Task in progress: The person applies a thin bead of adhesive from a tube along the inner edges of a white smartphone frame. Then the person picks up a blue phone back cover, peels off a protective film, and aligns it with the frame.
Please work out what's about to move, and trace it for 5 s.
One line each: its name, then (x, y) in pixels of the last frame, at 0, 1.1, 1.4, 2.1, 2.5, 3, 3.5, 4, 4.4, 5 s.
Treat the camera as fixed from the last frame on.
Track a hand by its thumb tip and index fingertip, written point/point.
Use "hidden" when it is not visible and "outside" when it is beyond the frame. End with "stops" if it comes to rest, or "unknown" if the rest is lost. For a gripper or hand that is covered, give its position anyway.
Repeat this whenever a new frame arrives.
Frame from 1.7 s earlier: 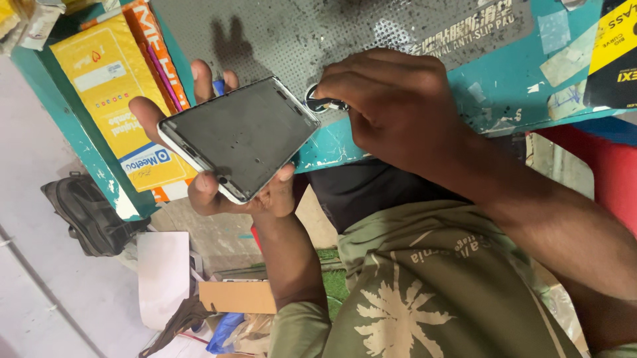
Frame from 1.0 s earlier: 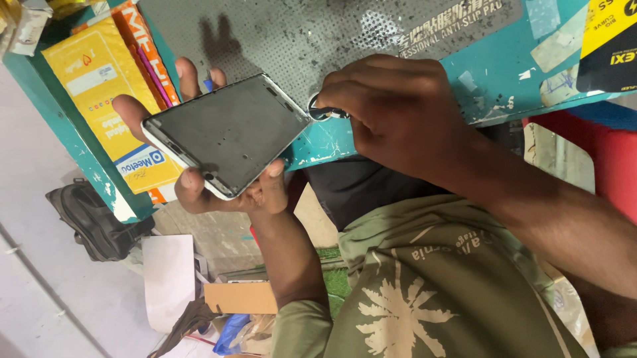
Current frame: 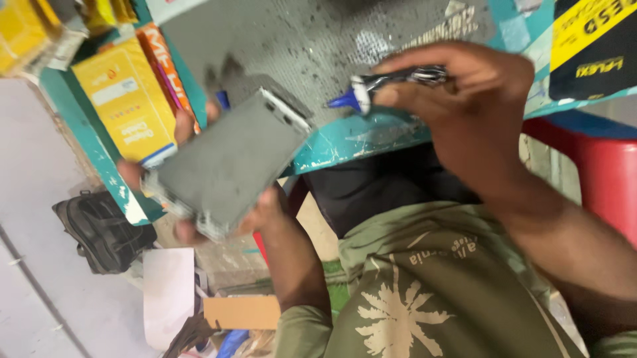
white smartphone frame: (229, 162) (327, 175) (317, 193) (275, 142) (290, 128) (288, 122) stops
adhesive tube with blue nozzle: (388, 86) (385, 128) (373, 132) (345, 42) (296, 47) (288, 51) (289, 54) (292, 55) (297, 58) (298, 62)
left hand: (180, 198)/(135, 141) (308, 219)/(244, 186) (305, 196)/(229, 151) (341, 190)/(190, 118) (340, 174)/(224, 87) (341, 172)/(225, 74) (340, 172)/(227, 79) stops
right hand: (382, 92)/(388, 75) (402, 123)/(385, 111) (379, 126)/(369, 114) (339, 48)/(338, 26) (288, 42)/(283, 27) (302, 47)/(285, 36) (322, 48)/(291, 41) (325, 47)/(291, 41) (333, 49)/(296, 45) (333, 49)/(299, 49)

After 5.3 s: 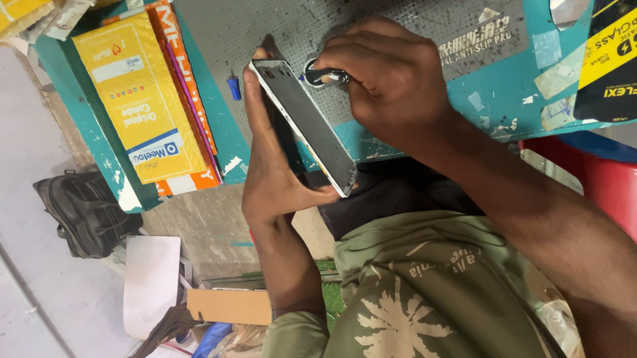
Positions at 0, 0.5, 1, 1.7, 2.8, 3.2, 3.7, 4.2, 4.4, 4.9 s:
white smartphone frame: (304, 126) (302, 123) (300, 119) (299, 115) (297, 109) (297, 110) (298, 107) stops
adhesive tube with blue nozzle: (322, 75) (326, 81) (330, 85) (340, 99) (350, 112) (356, 120) (365, 130) (372, 140) (374, 141) (379, 149)
left hand: (353, 186)/(243, 82) (352, 182)/(241, 77) (350, 183)/(240, 73) (354, 176)/(237, 72) (352, 166)/(235, 69) (352, 168)/(236, 71) (354, 168)/(238, 65) (352, 165)/(236, 70) (354, 164)/(235, 67) (354, 166)/(239, 63)
right hand: (364, 63)/(327, 62) (362, 70)/(331, 69) (366, 76)/(336, 73) (375, 91)/(345, 85) (375, 100)/(358, 101) (381, 107)/(362, 109) (391, 122)/(370, 117) (398, 127)/(375, 125) (398, 130)/(378, 127) (400, 141)/(385, 136)

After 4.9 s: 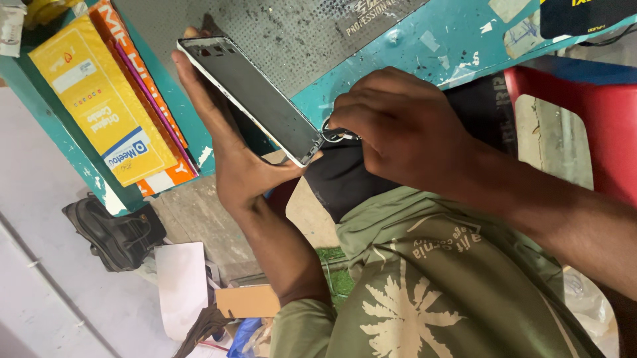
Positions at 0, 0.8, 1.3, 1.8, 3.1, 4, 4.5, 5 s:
white smartphone frame: (251, 99) (161, 107) (168, 84) (168, 83) (182, 127) stops
adhesive tube with blue nozzle: (338, 133) (375, 56) (378, 34) (373, 21) (246, 55) (244, 50) (242, 47) (244, 53)
left hand: (326, 154)/(180, 68) (267, 101)/(45, 173) (254, 91)/(102, 120) (230, 109)/(131, 115) (238, 156)/(166, 170) (242, 158)/(168, 170) (241, 160)/(160, 169) (245, 157)/(163, 168)
right hand: (362, 121)/(339, 119) (372, 49)/(372, 26) (373, 33)/(379, 10) (366, 19)/outside (285, 41)/(242, 36) outside (281, 28)/(240, 25) (278, 34)/(244, 36)

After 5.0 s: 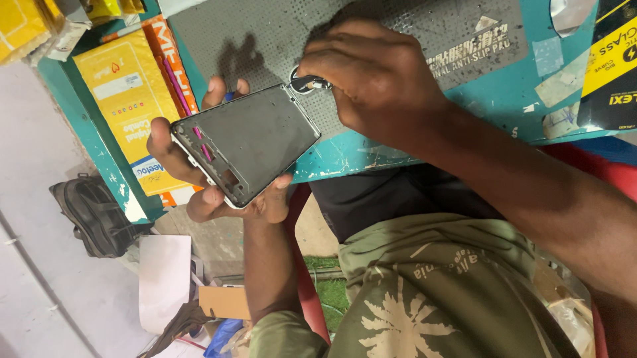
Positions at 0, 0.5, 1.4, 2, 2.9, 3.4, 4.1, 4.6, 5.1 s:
white smartphone frame: (246, 143) (249, 143) (248, 140) (249, 143) (255, 147) (259, 148) (259, 148) (247, 149) (205, 177)
adhesive tube with blue nozzle: (309, 83) (309, 82) (317, 90) (316, 86) (320, 95) (320, 98) (320, 101) (321, 103) hidden
left hand: (298, 180)/(223, 184) (294, 180)/(213, 180) (211, 199)/(146, 128) (213, 199)/(146, 131) (210, 206)/(141, 135) (272, 197)/(189, 192) (291, 187)/(212, 206) (218, 204)/(139, 139) (199, 220)/(101, 197)
right hand: (341, 68)/(313, 69) (342, 66)/(312, 68) (346, 75)/(320, 74) (345, 71)/(319, 69) (350, 84)/(325, 78) (353, 89)/(323, 82) (351, 92)/(324, 87) (351, 91)/(324, 86) outside

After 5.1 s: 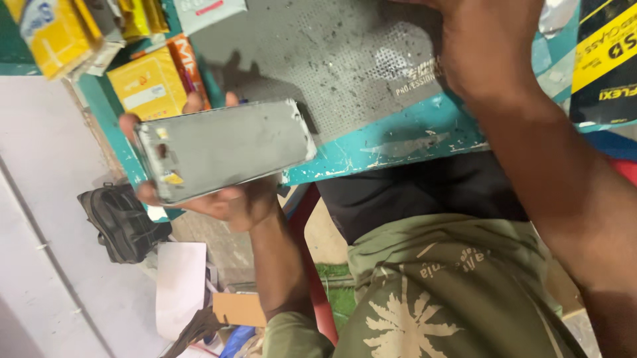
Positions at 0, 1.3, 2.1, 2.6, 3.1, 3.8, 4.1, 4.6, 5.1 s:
white smartphone frame: (225, 151) (157, 244) (246, 155) (278, 136) (256, 165) stops
adhesive tube with blue nozzle: hidden outside (368, 45) stops
yellow Meetou padded envelope: (149, 92) (149, 92) (149, 92) (149, 92) (149, 92) (149, 92) (196, 126) (203, 137) (221, 146)
left hand: (216, 196)/(136, 172) (200, 247)/(124, 224) (321, 151)/(224, 138) (335, 145)/(238, 140) (255, 159)/(202, 152) (233, 139)/(178, 138) (237, 137)/(173, 135) (201, 153)/(186, 138) (199, 154)/(213, 130)
right hand: outside outside (403, 160)/(439, 20) (431, 175)/(481, 36) (442, 175)/(500, 34) (334, 207)/(321, 140) (330, 206)/(315, 147) (272, 234)/(255, 219) (271, 201)/(258, 196)

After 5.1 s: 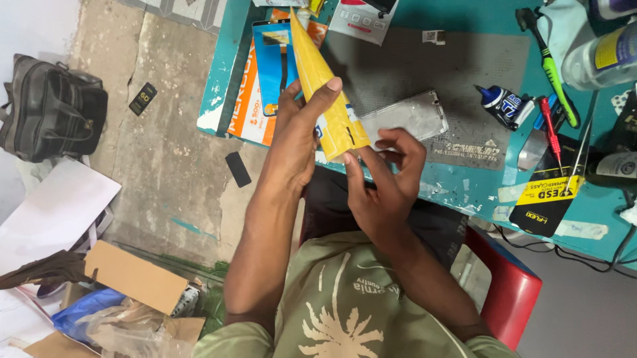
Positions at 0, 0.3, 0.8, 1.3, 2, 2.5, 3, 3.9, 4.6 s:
yellow Meetou padded envelope: (324, 92) (332, 98) (291, 70) (270, 68) (273, 66) (273, 66) (273, 66) hidden hidden
blue phone panel with flex cable: hidden hidden (342, 162) (375, 215) (402, 258) (418, 259) (440, 233) (397, 320) outside
left hand: (332, 84)/(314, 76) (338, 90)/(327, 79) (266, 63)/(302, 49) (258, 67)/(271, 55) (391, 155)/(417, 219) (413, 204)/(440, 281) (377, 272)/(452, 190) outside/(408, 310) outside/(407, 351)
right hand: (347, 157)/(353, 145) (354, 152)/(355, 143) (372, 205)/(373, 199) (421, 275)/(418, 273) (460, 306)/(480, 339) (491, 266)/(514, 275) (509, 255)/(525, 215) (392, 327)/(396, 320) (395, 330)/(400, 328)

